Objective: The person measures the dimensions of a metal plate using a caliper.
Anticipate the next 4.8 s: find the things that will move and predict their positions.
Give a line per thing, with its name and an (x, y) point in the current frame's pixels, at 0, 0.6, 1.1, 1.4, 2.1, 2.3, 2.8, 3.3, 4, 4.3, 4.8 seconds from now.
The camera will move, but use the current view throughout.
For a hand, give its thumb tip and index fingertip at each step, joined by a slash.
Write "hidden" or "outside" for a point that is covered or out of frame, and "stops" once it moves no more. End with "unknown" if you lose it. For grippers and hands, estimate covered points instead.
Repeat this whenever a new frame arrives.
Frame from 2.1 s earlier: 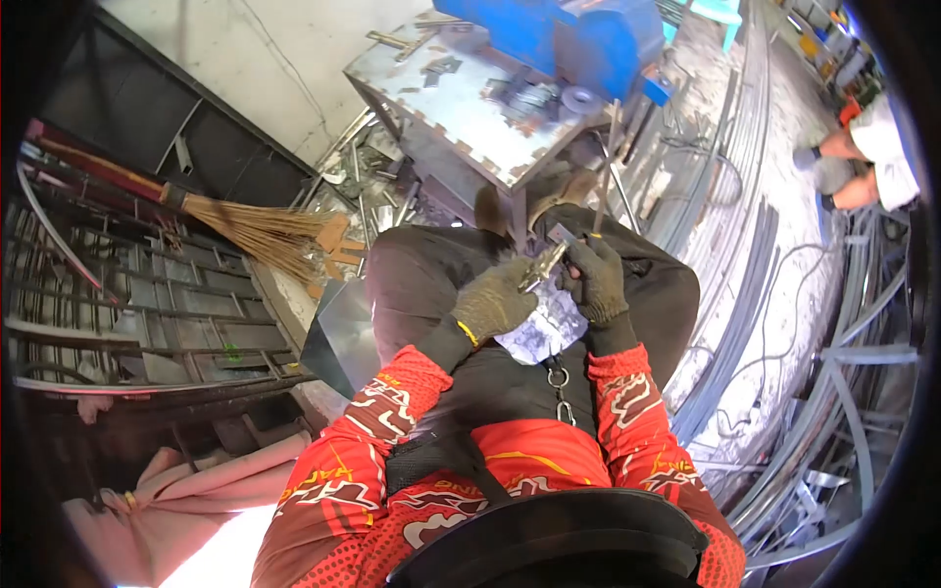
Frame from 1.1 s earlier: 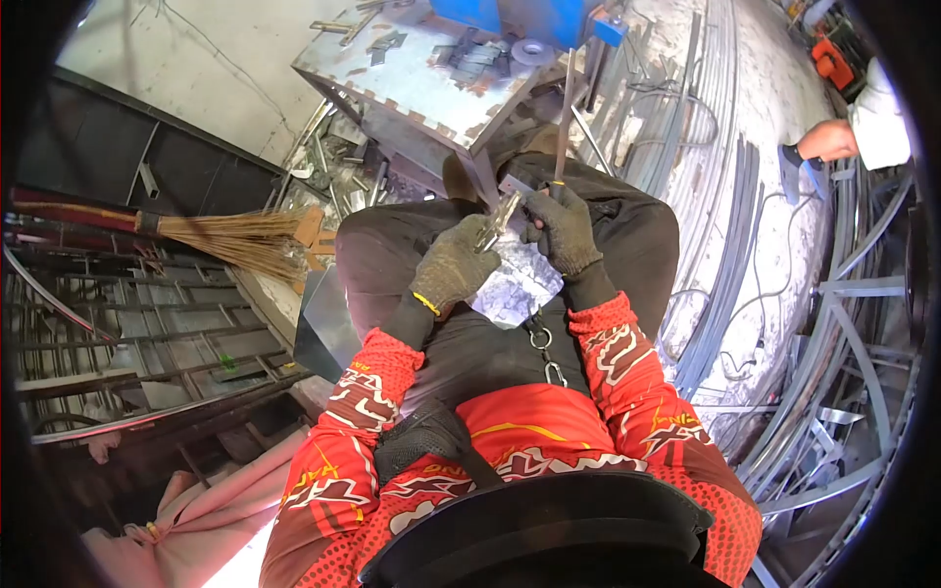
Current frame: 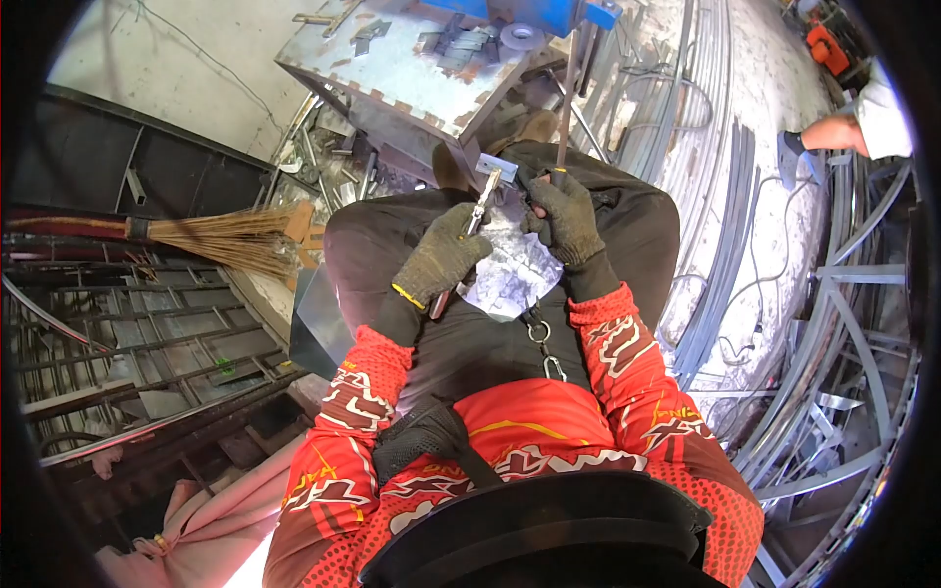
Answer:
metal locking pliers: (476, 218) (415, 143) (416, 163) (413, 165) (422, 161) (427, 158) (420, 163) (426, 162) stops
hand file with black and yellow handle: (566, 118) (538, 134) (513, 133) (483, 145) (479, 158) (453, 127) (453, 127) (463, 121) (480, 149) (474, 150) (481, 155)
small flat metal plate: (497, 168) (456, 104) (450, 148) (448, 148) (447, 153) (451, 148) (456, 149) stops
left hand: (486, 247)/(487, 222) (427, 185)/(402, 151) (394, 173)/(396, 156) (394, 174)/(395, 165) (387, 180)/(382, 179) (404, 172)/(400, 175) (402, 175)/(402, 169) (409, 173)/(408, 161) (402, 168)/(403, 158) (400, 168)/(401, 162) (404, 172)/(402, 170)
right hand: (534, 182)/(535, 191) (523, 193)/(520, 198) (517, 194)/(522, 203) (504, 197)/(507, 201) (498, 193)/(494, 204) (480, 164)/(480, 175) (477, 160)/(485, 178) (484, 162)/(489, 163) (502, 184)/(511, 192) (502, 184)/(506, 198) (508, 190)/(516, 204)

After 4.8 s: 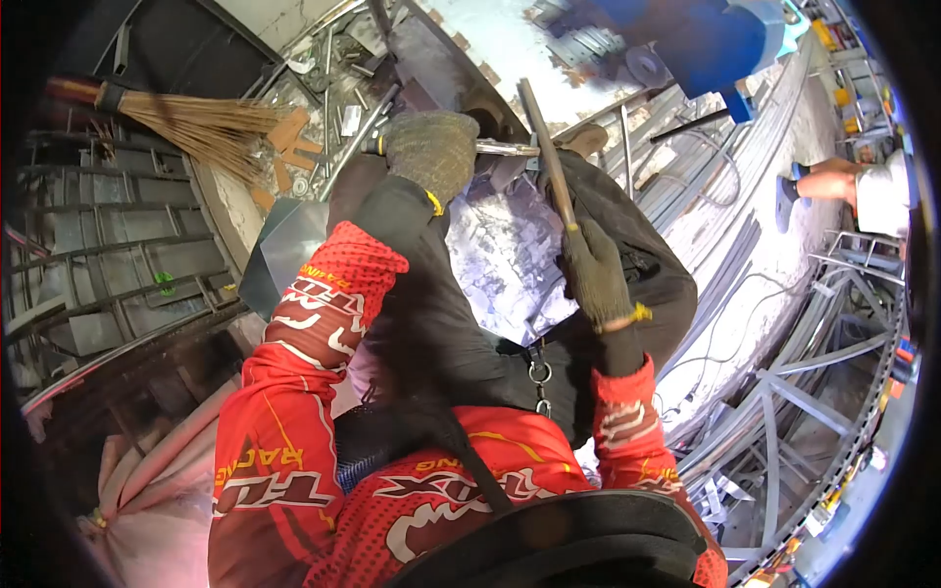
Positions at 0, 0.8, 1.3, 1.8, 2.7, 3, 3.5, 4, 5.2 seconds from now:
metal locking pliers: (491, 148) (491, 147) (491, 147) (493, 148) (486, 146) (488, 129) (517, 118) (473, 10) outside
hand file with black and yellow handle: (554, 172) (538, 129) (532, 117) (532, 112) (550, 177) (577, 112) (592, 131) outside outside
small flat metal plate: (535, 151) (537, 157) (536, 154) (538, 153) (533, 156) (541, 128) (539, 50) hidden hidden
left hand: (459, 148)/(456, 143) (462, 149)/(460, 140) (463, 149)/(461, 140) (467, 154)/(462, 141) (462, 151)/(462, 134) (468, 138)/(468, 120) (541, 112)/(535, 129) (493, 35)/(470, 31) outside/(456, 9)
right hand: (568, 225)/(567, 241) (560, 189)/(564, 193) (549, 174)/(556, 179) (550, 174)/(556, 174) (569, 229)/(567, 239) (583, 186)/(582, 180) (539, 220)/(566, 196) (498, 82)/(519, 61) (519, 46)/(538, 33)

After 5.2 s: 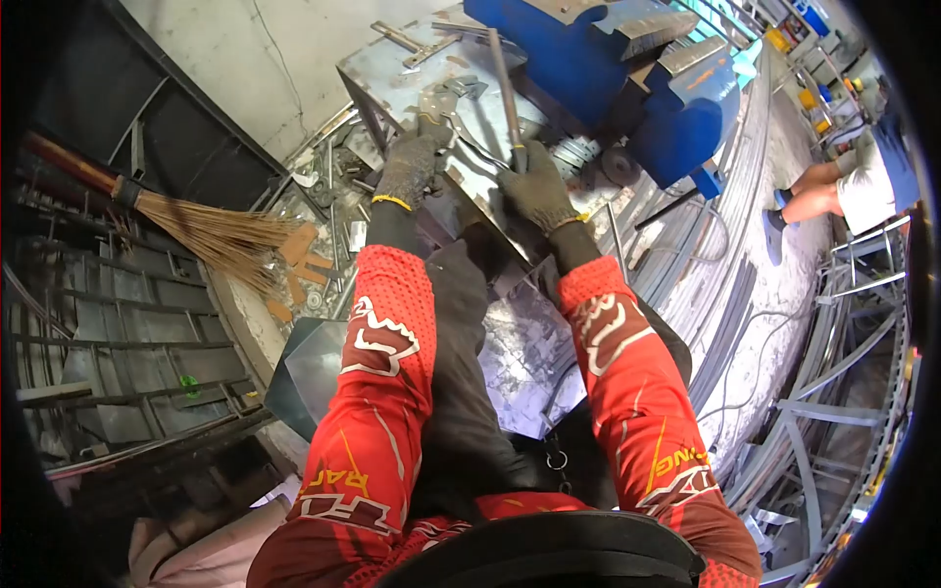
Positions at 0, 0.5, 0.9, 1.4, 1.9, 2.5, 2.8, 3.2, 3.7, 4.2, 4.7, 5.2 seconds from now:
metal locking pliers: (445, 121) (549, 212) (511, 236) (556, 273) (493, 274) (500, 282) (501, 285) (520, 290) (519, 296) (512, 294) (506, 290) (505, 289)
hand file with black and yellow handle: (510, 110) (614, 226) (589, 231) (587, 249) (518, 161) (530, 174) stops
small flat metal plate: hidden hidden hidden hidden hidden hidden (588, 166) (548, 250) (539, 262) (539, 262) (536, 258) (532, 257)
left hand: (449, 131)/(447, 140) (550, 256)/(535, 241) (527, 279)/(509, 262) (565, 315)/(553, 290) (497, 332)/(480, 313) (502, 332)/(483, 303) (495, 329)/(482, 295) (497, 343)/(496, 311) (499, 347)/(500, 322) (497, 351)/(495, 302) (493, 349)/(493, 302) (490, 346)/(494, 303)
right hand: (506, 173)/(521, 154) (592, 302)/(604, 284) (566, 316)/(592, 274) (581, 319)/(601, 277) (539, 201)/(545, 183) (580, 153)/(584, 143) (574, 190)/(586, 171) (548, 263)/(563, 249) (542, 273)/(556, 253) (542, 275)/(557, 254) (539, 272)/(550, 251) (536, 271)/(548, 250)

